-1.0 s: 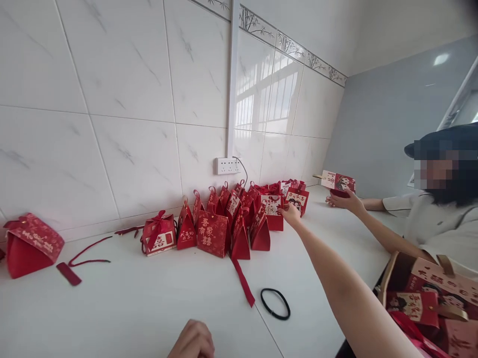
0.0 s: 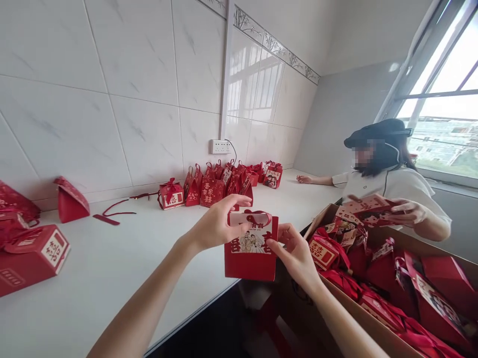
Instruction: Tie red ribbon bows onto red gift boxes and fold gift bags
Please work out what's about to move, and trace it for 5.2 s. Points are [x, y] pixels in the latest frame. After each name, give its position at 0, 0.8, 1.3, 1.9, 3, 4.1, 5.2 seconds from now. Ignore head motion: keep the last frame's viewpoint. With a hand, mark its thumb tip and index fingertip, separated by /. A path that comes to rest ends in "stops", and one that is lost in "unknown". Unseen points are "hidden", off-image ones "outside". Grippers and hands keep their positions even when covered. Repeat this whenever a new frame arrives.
red gift box with white bride-and-groom panel: [251, 246] [251, 280] [260, 284] [263, 290] [266, 281] [271, 283] [272, 294]
left hand: [250, 224]/[251, 206] [259, 241]/[256, 242] [261, 256]/[259, 253] [271, 252]/[267, 262] [263, 232]/[256, 245] [270, 239]/[265, 247] [269, 235]/[265, 248]
right hand: [268, 239]/[272, 238] [276, 234]/[273, 241] [276, 231]/[278, 246] [273, 235]/[272, 246] [265, 243]/[266, 228] [276, 240]/[279, 247] [270, 254]/[270, 256]

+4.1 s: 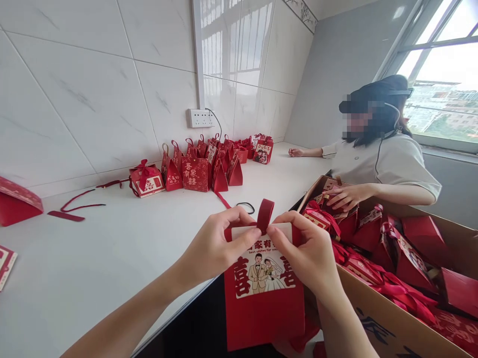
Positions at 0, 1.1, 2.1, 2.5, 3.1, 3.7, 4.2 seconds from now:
red gift box with white bride-and-groom panel: [263, 283] [265, 299] [266, 296] [267, 303] [275, 312] [261, 290] [258, 282]
left hand: [260, 228]/[255, 237] [259, 224]/[255, 238] [262, 231]/[254, 242] [255, 221]/[251, 227] [261, 257]/[266, 253] [256, 238]/[251, 235] [248, 210]/[247, 220]
right hand: [268, 227]/[271, 233] [261, 244]/[262, 245] [265, 241]/[267, 242] [262, 249]/[264, 251] [263, 245]/[258, 237] [274, 231]/[249, 229] [271, 244]/[257, 233]

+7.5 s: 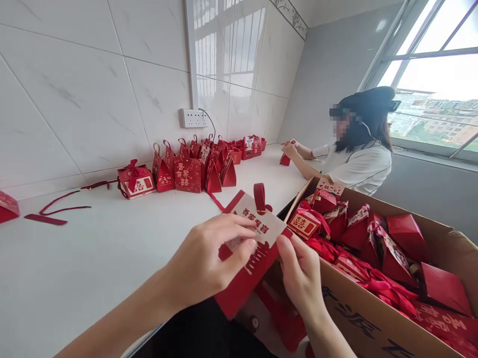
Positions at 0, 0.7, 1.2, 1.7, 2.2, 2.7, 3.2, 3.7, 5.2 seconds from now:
red gift box with white bride-and-groom panel: [249, 249] [248, 298] [252, 298] [251, 299] [256, 295] [257, 299] [284, 274] [323, 262] [328, 216]
left hand: [249, 239]/[258, 234] [249, 224]/[247, 233] [247, 220]/[248, 239] [244, 219]/[248, 223] [253, 232]/[249, 233] [251, 228]/[248, 237] [284, 236]/[275, 246] [327, 219]/[322, 228] [386, 239]/[380, 219]
right hand: [277, 235]/[263, 236] [270, 239]/[257, 255] [270, 237]/[265, 259] [267, 241]/[264, 264] [270, 241]/[262, 262] [270, 239]/[270, 261] [289, 248]/[283, 236] [331, 223]/[323, 232] [350, 227]/[337, 219]

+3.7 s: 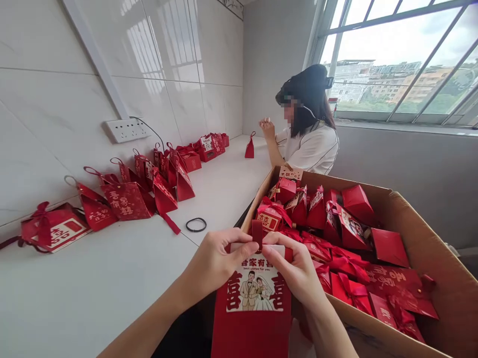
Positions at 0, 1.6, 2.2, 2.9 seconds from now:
red gift box with white bride-and-groom panel: [254, 301] [267, 230] [306, 214] [320, 212]
left hand: [257, 243]/[258, 250] [315, 253]/[310, 228] [240, 227]/[246, 225] [253, 241]/[257, 244]
right hand: [263, 247]/[261, 255] [290, 236]/[282, 227] [326, 220]/[322, 218] [304, 227]/[299, 233]

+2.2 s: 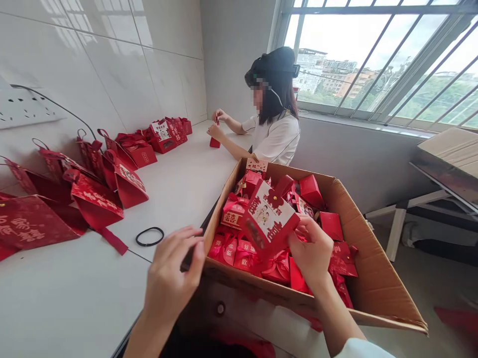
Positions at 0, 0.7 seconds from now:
red gift box with white bride-and-groom panel: [269, 219] [282, 217]
left hand: [197, 248]/[205, 243] [218, 249]/[223, 250]
right hand: [287, 223]/[283, 222] [267, 234]/[262, 242]

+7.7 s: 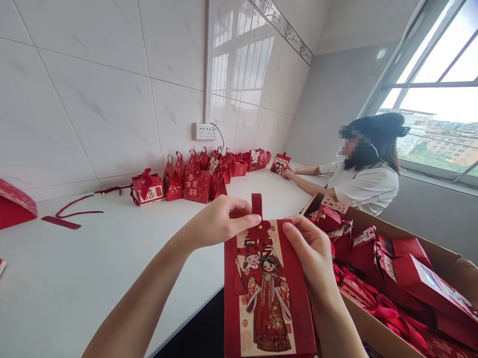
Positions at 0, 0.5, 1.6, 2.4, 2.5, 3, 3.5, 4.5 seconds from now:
red gift box with traditional-dress couple illustration: [267, 288] [266, 288] [248, 247] [265, 275] [266, 276] [267, 282] [268, 285] [270, 286]
left hand: [262, 218]/[248, 233] [263, 209]/[253, 221] [258, 204]/[249, 212] [264, 214]/[258, 224] [266, 215]/[260, 224] [269, 218]/[259, 230] [270, 227]/[262, 234] [274, 228]/[269, 236]
right hand: [282, 222]/[281, 232] [282, 224]/[279, 235] [267, 245]/[256, 238] [285, 233]/[272, 228] [285, 233]/[272, 229] [284, 236]/[269, 232] [283, 237]/[269, 236] [285, 239]/[272, 238]

